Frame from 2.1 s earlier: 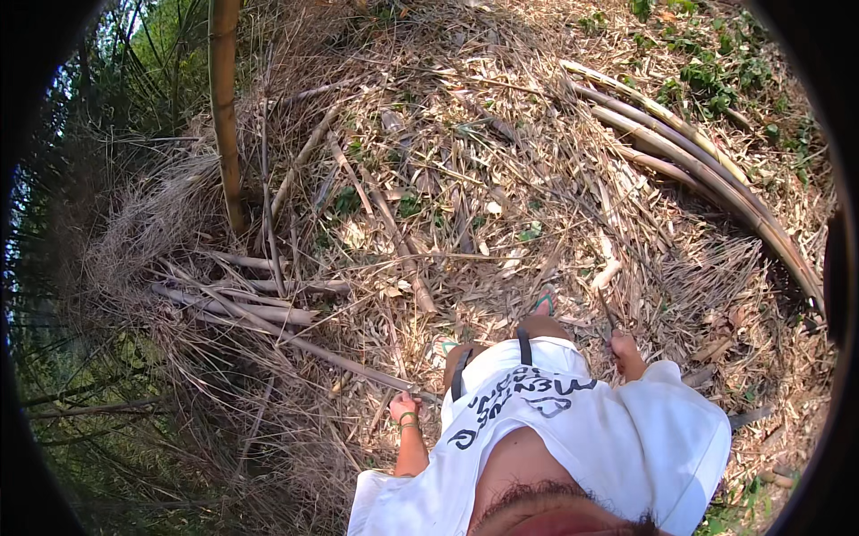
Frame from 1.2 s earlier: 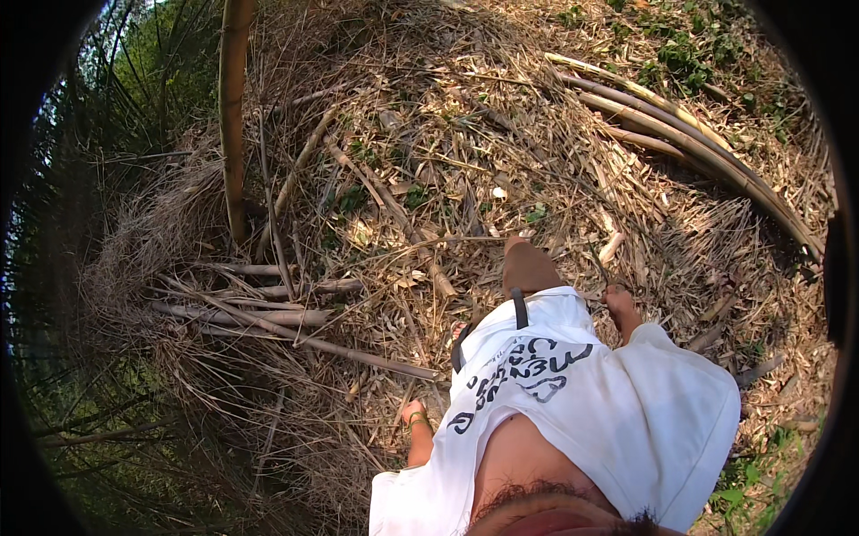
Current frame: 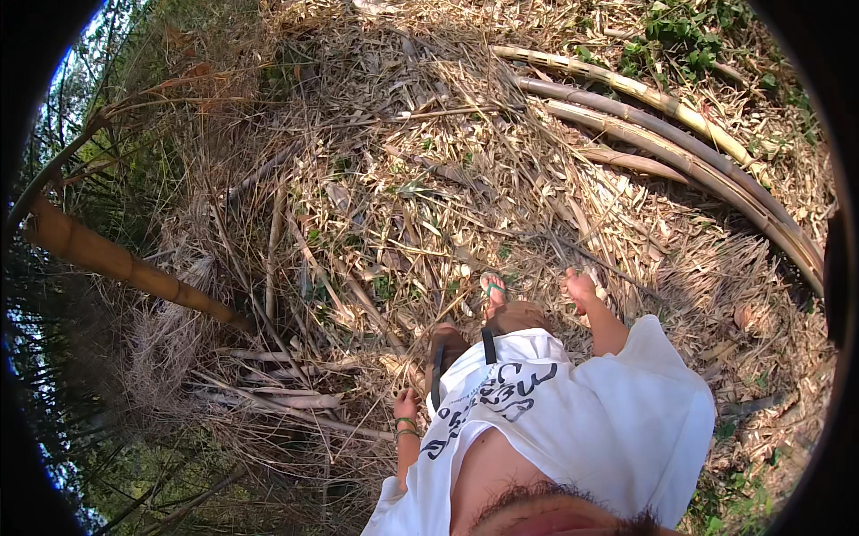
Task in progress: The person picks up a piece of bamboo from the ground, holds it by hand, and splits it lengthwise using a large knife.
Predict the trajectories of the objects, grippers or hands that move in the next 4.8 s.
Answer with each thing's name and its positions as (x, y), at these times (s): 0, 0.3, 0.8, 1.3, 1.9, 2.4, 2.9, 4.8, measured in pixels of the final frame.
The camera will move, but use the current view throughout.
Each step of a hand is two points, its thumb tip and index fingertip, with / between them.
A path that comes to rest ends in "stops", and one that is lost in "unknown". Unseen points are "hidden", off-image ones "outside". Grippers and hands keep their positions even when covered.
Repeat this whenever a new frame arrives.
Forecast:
large knife: (558, 252) (583, 255) (581, 217) (546, 117) (543, 49) (558, 45) (572, 35) outside
left hand: (411, 388)/(413, 390) (415, 359)/(414, 358) (390, 288)/(394, 291) (352, 180)/(355, 187) (407, 185)/(406, 193) (407, 115)/(406, 123) (401, 66)/(403, 74) unknown
right hand: (565, 275)/(568, 287) (584, 267)/(583, 284) (586, 230)/(581, 249) (545, 148)/(550, 153) (549, 55)/(554, 70) (565, 55)/(566, 64) (566, 44)/(567, 48) outside

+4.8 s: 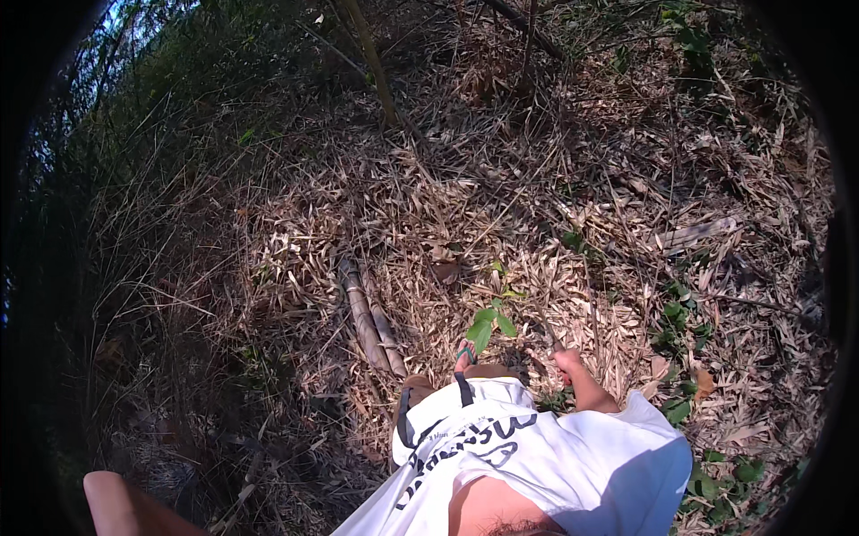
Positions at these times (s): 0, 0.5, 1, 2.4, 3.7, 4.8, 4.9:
large knife: (550, 335) (536, 310) (537, 269) (528, 163) (389, 225) (358, 263) (351, 273)
right hand: (554, 350)/(557, 362) (545, 329)/(547, 342) (537, 285)/(530, 297) (534, 176)/(534, 179) (429, 226)/(437, 222) (378, 250)/(385, 241) (364, 259)/(371, 250)

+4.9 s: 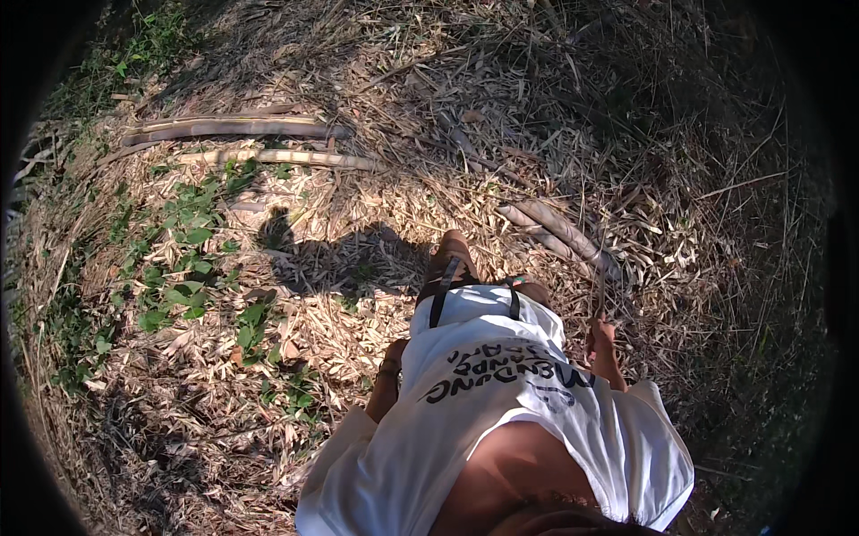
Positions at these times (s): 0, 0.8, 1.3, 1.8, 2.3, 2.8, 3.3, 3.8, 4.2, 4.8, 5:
large knife: (600, 292) (525, 166) (478, 115) (440, 64) (386, 17) outside (391, 13) (412, 38) (409, 35) (398, 5) outside
short dark bamboo strip: hidden hidden hidden hidden hidden hidden (387, 94) (387, 94) (395, 92) (387, 70) (385, 56)
left hand: (415, 349)/(412, 345) (329, 228)/(336, 231) (355, 261)/(363, 267) (338, 204)/(343, 209) (302, 114)/(307, 117) (288, 76)/(290, 79) (339, 44)/(338, 46) (391, 55)/(391, 49) (392, 56)/(391, 52) (381, 36)/(380, 37) (368, 27)/(369, 28)
right hand: (594, 314)/(591, 326) (527, 199)/(532, 206) (480, 135)/(488, 141) (440, 82)/(448, 80) (388, 23)/(398, 25) (387, 13)/(391, 15) (383, 24)/(386, 27) (405, 46)/(410, 51) (401, 44)/(407, 48) (389, 16)/(391, 20) (385, 0)/(388, 5)

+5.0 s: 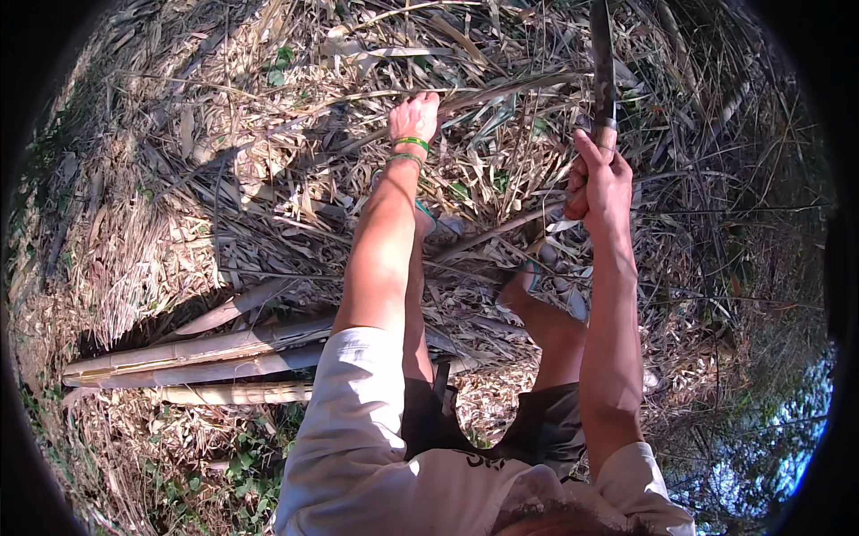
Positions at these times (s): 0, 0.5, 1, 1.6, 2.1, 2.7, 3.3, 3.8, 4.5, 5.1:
large knife: (604, 74) (609, 121) (551, 4) outside hidden hidden hidden hidden hidden hidden
short dark bamboo strip: (423, 113) (196, 209) (200, 282) (119, 289) (88, 208) (103, 107) (111, 42) (119, 34) (119, 34) hidden
left hand: (425, 105)/(426, 105) (104, 247)/(124, 252) (113, 402)/(124, 382) (50, 368)/(62, 345) unknown
right hand: (580, 132)/(583, 153) (598, 280)/(606, 297) (576, 139)/(605, 163) outside/(466, 3) unknown

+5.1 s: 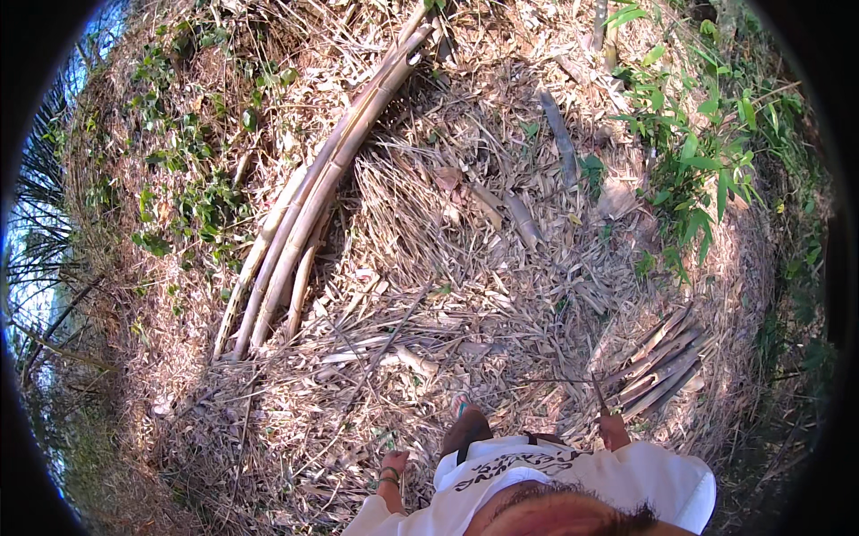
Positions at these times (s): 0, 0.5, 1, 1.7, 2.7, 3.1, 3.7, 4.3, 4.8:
large knife: (599, 395) (545, 328) (520, 341) (491, 343) (484, 384) (471, 352) (459, 331) (448, 310) (433, 365)
long split bamboo pole: (319, 194) (319, 194) (319, 194) (319, 194) (319, 194) (319, 194) (319, 194) (319, 194) (359, 154)
left hand: (409, 452)/(404, 456) (373, 430)/(377, 439) (384, 495)/(393, 499) (337, 421)/(340, 433) (319, 434)/(322, 440) (313, 406)/(310, 411) (291, 312)/(282, 308) (351, 179)/(336, 161) (354, 167)/(344, 162)
right hand: (596, 419)/(598, 423) (547, 358)/(555, 362) (525, 354)/(537, 358) (501, 364)/(508, 368) (482, 403)/(484, 415) (473, 366)/(477, 378) (476, 362)/(483, 374) (432, 336)/(443, 349) (405, 390)/(418, 402)

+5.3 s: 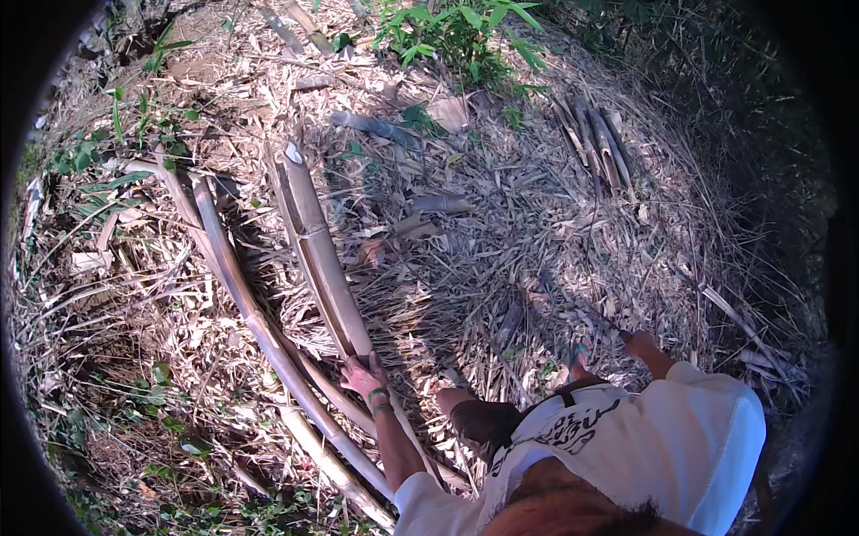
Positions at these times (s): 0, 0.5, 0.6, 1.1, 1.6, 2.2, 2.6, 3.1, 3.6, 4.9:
large knife: (601, 322) (642, 288) (660, 293) (681, 320) (705, 306) (701, 230) (692, 241) (684, 195) (695, 240) (571, 225)
long split bamboo pole: (342, 322) (406, 308) (423, 298) (502, 216) (547, 162) (521, 225) (540, 233) (540, 233) (540, 233) (526, 250)
left hand: (374, 352)/(359, 360) (469, 363)/(445, 374) (487, 351)/(463, 362) (565, 243)/(543, 243) (572, 165)/(559, 162) (548, 225)/(526, 225) (580, 343)/(576, 354) (639, 333)/(632, 340) (643, 337)/(633, 344) (486, 311)/(493, 327)
right hand: (628, 347)/(630, 344) (660, 318)/(663, 317) (672, 321)/(675, 324) (683, 339)/(684, 349) (701, 316)/(701, 326) (704, 251)/(708, 259) (698, 254)/(702, 256) (690, 209)/(698, 217) (703, 253)/(706, 257) (588, 235)/(588, 232)

